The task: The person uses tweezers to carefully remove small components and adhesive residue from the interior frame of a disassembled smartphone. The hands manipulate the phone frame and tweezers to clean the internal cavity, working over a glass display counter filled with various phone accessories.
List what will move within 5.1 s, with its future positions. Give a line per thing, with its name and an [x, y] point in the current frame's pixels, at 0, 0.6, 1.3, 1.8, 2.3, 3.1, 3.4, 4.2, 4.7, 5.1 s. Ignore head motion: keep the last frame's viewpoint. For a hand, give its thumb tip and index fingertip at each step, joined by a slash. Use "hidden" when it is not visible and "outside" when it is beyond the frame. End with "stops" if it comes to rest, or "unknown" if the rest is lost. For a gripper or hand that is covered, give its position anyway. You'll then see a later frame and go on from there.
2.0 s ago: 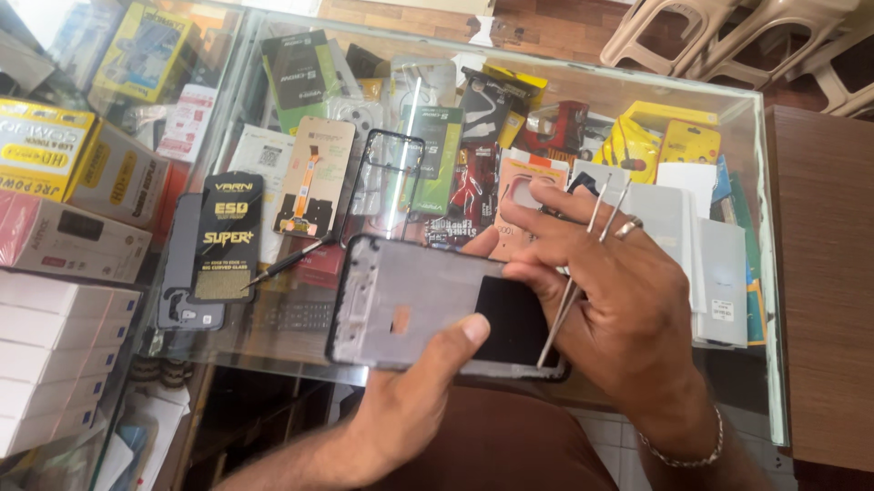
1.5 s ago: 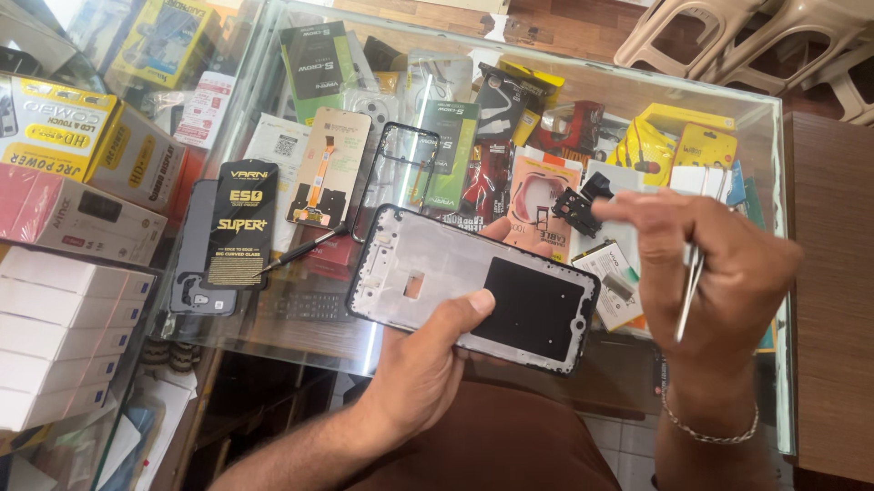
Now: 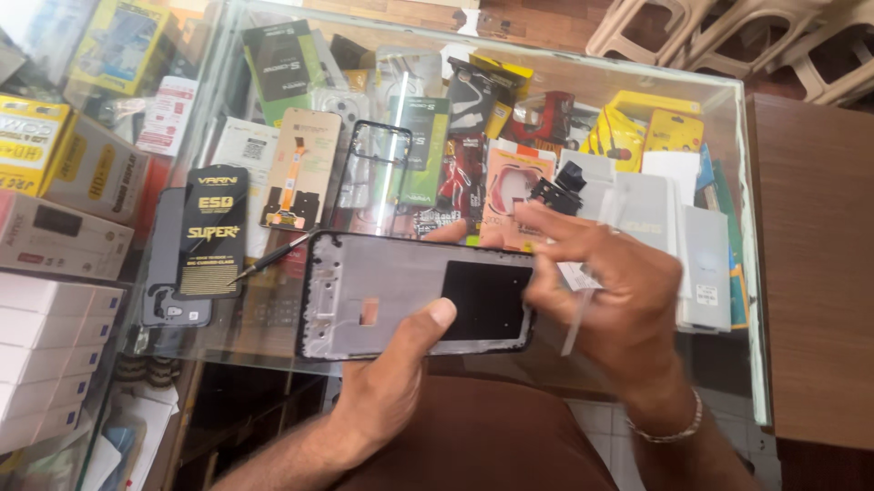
smartphone inner frame, silver with black patch: [418, 296] [433, 300] [433, 317] [431, 313] [417, 310] [426, 293] [436, 295] [450, 304] [464, 310] [470, 313]
curved metal tweezers: [595, 269] [716, 281] [604, 293] [641, 296] [595, 279] [642, 280] [682, 278] [595, 299] [575, 291] [579, 250]
left hand: [441, 312]/[446, 244] [437, 304]/[451, 226] [461, 331]/[467, 252] [452, 325]/[460, 248] [442, 318]/[445, 242] [435, 302]/[433, 234] [444, 305]/[442, 237] [462, 316]/[472, 286] [475, 326]/[482, 301] [480, 330]/[493, 289]
right hand: [529, 259]/[539, 245] [680, 228]/[650, 248] [544, 268]/[541, 264] [585, 259]/[576, 257] [545, 259]/[551, 247] [589, 243]/[572, 239] [643, 252]/[608, 263] [552, 267]/[544, 232] [528, 256]/[512, 239] [530, 241]/[508, 214]

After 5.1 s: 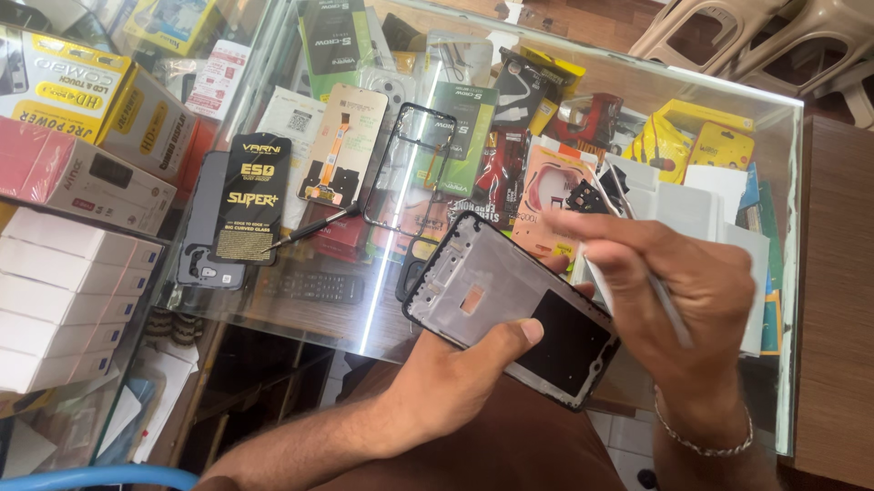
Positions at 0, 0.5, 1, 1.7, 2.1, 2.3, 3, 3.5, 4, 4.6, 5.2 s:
smartphone inner frame, silver with black patch: [513, 310] [510, 315] [513, 325] [512, 332] [502, 324] [488, 308] [475, 282] [490, 283] [491, 299] [482, 295] [464, 285]
curved metal tweezers: [645, 256] [585, 265] [592, 283] [588, 277] [598, 287] [633, 291] [774, 276] [755, 272] [646, 258] [588, 248] [650, 273]
left hand: [524, 329]/[539, 288] [535, 337]/[536, 319] [535, 346]/[541, 325] [533, 353]/[543, 319] [526, 346]/[540, 311] [514, 330]/[529, 306] [480, 295]/[491, 215] [496, 303]/[506, 229] [507, 314]/[518, 278] [509, 317]/[517, 280] [491, 313]/[507, 264]
right hand: [591, 242]/[570, 211] [524, 258]/[530, 235] [525, 267]/[534, 249] [530, 277]/[548, 264] [537, 284]/[560, 279] [574, 279]/[592, 276] [770, 262]/[735, 289] [729, 259]/[692, 261] [570, 239]/[568, 218] [515, 245]/[524, 220] [579, 265]/[596, 250]

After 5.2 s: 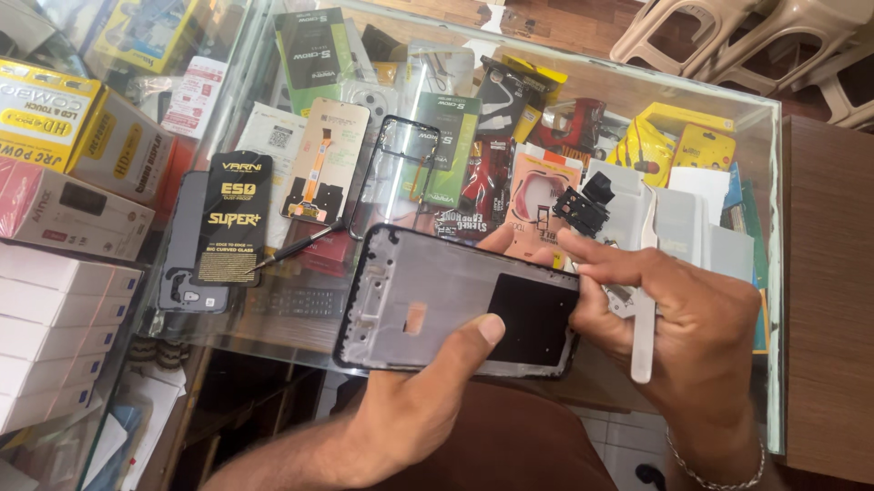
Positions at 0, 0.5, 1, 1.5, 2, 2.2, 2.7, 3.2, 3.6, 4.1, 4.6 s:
smartphone inner frame, silver with black patch: [459, 304] [459, 308] [460, 299] [497, 372] [491, 394] [497, 394] [504, 398] [505, 400] stops
curved metal tweezers: [645, 286] [649, 294] [681, 295] [714, 306] [760, 316] [708, 351] [666, 345] [642, 360] [646, 362] [641, 352] [643, 354]
left hand: [488, 332]/[502, 280] [484, 326]/[481, 246] [472, 311]/[475, 224] [470, 285]/[545, 275] [478, 311]/[590, 319] [480, 316]/[582, 335] [476, 322]/[576, 348] [477, 335]/[574, 345] [482, 341]/[567, 369] [485, 338]/[579, 359] [491, 345]/[570, 409]
right hand: [574, 280]/[590, 264] [586, 280]/[602, 274] [665, 279]/[621, 284] [670, 315]/[650, 278] [859, 348]/[676, 264] [803, 382]/[656, 289] [631, 317]/[630, 296] [599, 336]/[613, 316] [604, 329]/[615, 307] [594, 314]/[603, 302] [604, 315]/[610, 305]

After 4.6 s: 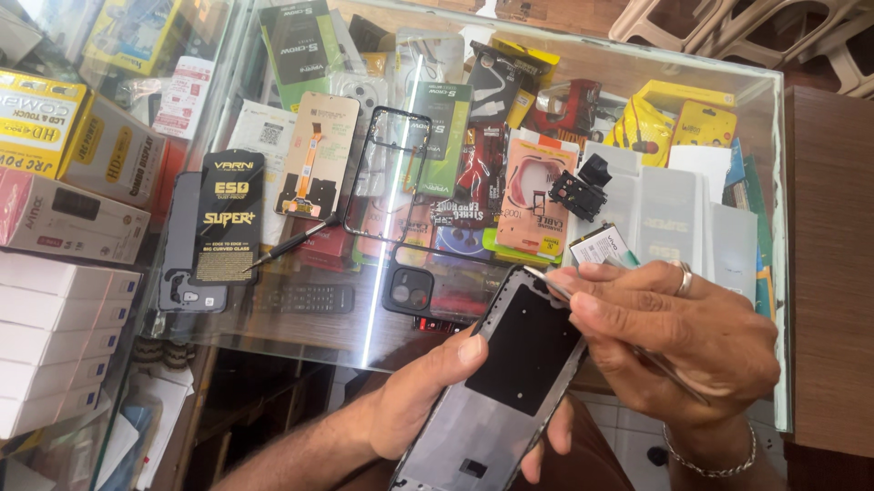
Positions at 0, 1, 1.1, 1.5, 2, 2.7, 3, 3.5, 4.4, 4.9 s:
curved metal tweezers: [621, 337] [615, 342] [617, 343] [611, 336] [616, 347] [613, 348] [611, 349] [605, 361] [608, 345] [578, 375]
left hand: [469, 333]/[555, 395] [471, 331]/[557, 384] [472, 333]/[558, 386] [475, 328]/[559, 384] [462, 321]/[572, 347] [457, 308]/[557, 378] [461, 312]/[552, 379] [465, 310]/[553, 389] [462, 300]/[548, 365] [460, 298]/[548, 353]
right hand: [584, 299]/[587, 289] [572, 316]/[582, 304] [581, 317]/[587, 301] [574, 302]/[578, 296] [579, 318]/[586, 309] [580, 323]/[586, 311] [571, 327]/[579, 315] [571, 341]/[573, 334] [572, 323]/[570, 315] [536, 372]/[537, 359]

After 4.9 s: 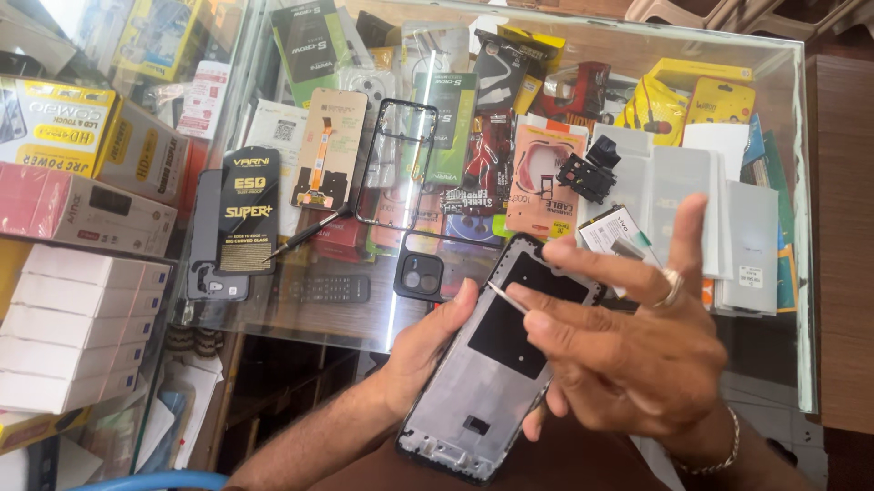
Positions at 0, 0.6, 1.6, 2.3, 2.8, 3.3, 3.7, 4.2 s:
smartphone inner frame, silver with black patch: [497, 359] [498, 364] [489, 366] [452, 345] [453, 345] [451, 349] [462, 349] [468, 356]
curved metal tweezers: [574, 341] [607, 318] [704, 222] [591, 283] [589, 302] [676, 317] [726, 287] [587, 300]
left hand: [463, 277]/[550, 327] [468, 288]/[558, 342] [447, 280]/[550, 245] [398, 273]/[483, 219] [400, 271]/[487, 214] [397, 271]/[486, 216] [415, 268]/[502, 225] [423, 282]/[530, 310]
right hand: [533, 341]/[533, 327] [571, 294]/[571, 288] [671, 213]/[673, 195] [577, 269]/[567, 248] [581, 286]/[563, 247] [685, 314]/[615, 292] [793, 273]/[680, 264] [556, 272]/[546, 251]

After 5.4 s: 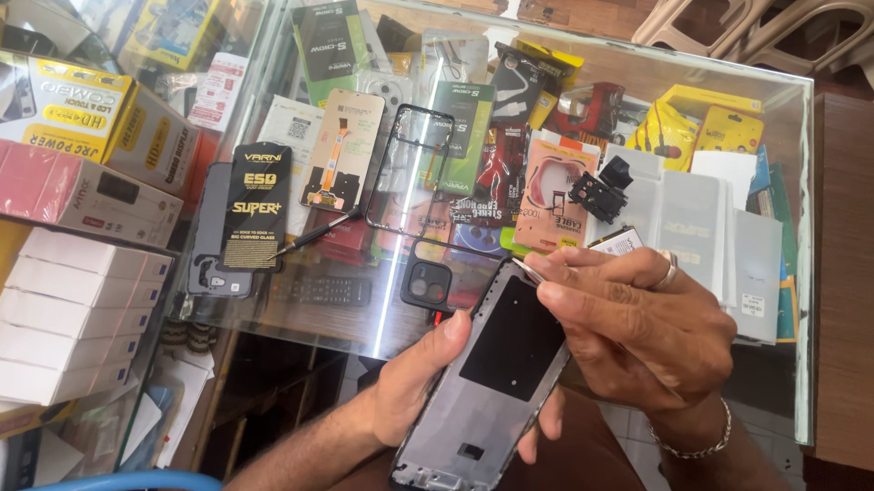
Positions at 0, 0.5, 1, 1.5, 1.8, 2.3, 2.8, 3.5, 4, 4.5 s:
smartphone inner frame, silver with black patch: [485, 379] [485, 380] [488, 382] [488, 382] [488, 381] [495, 374] [518, 384] [516, 392] [504, 384] [507, 379]
curved metal tweezers: [598, 329] [621, 337] [600, 327] [603, 329] [637, 335] [664, 277] [661, 296] [657, 313] [617, 293] [637, 318]
left hand: [451, 309]/[553, 366] [447, 310]/[548, 364] [456, 309]/[553, 370] [460, 309]/[551, 370] [458, 304]/[557, 349] [450, 288]/[570, 299] [455, 330]/[550, 295] [487, 265]/[474, 266] [511, 337]/[526, 232] [513, 342]/[565, 280]
right hand: [557, 293]/[553, 282] [587, 290]/[574, 288] [557, 300]/[556, 285] [566, 297]/[560, 286] [600, 288]/[588, 281] [623, 253]/[599, 229] [595, 280]/[579, 265] [583, 292]/[580, 272] [564, 285]/[555, 268] [593, 310]/[605, 263]

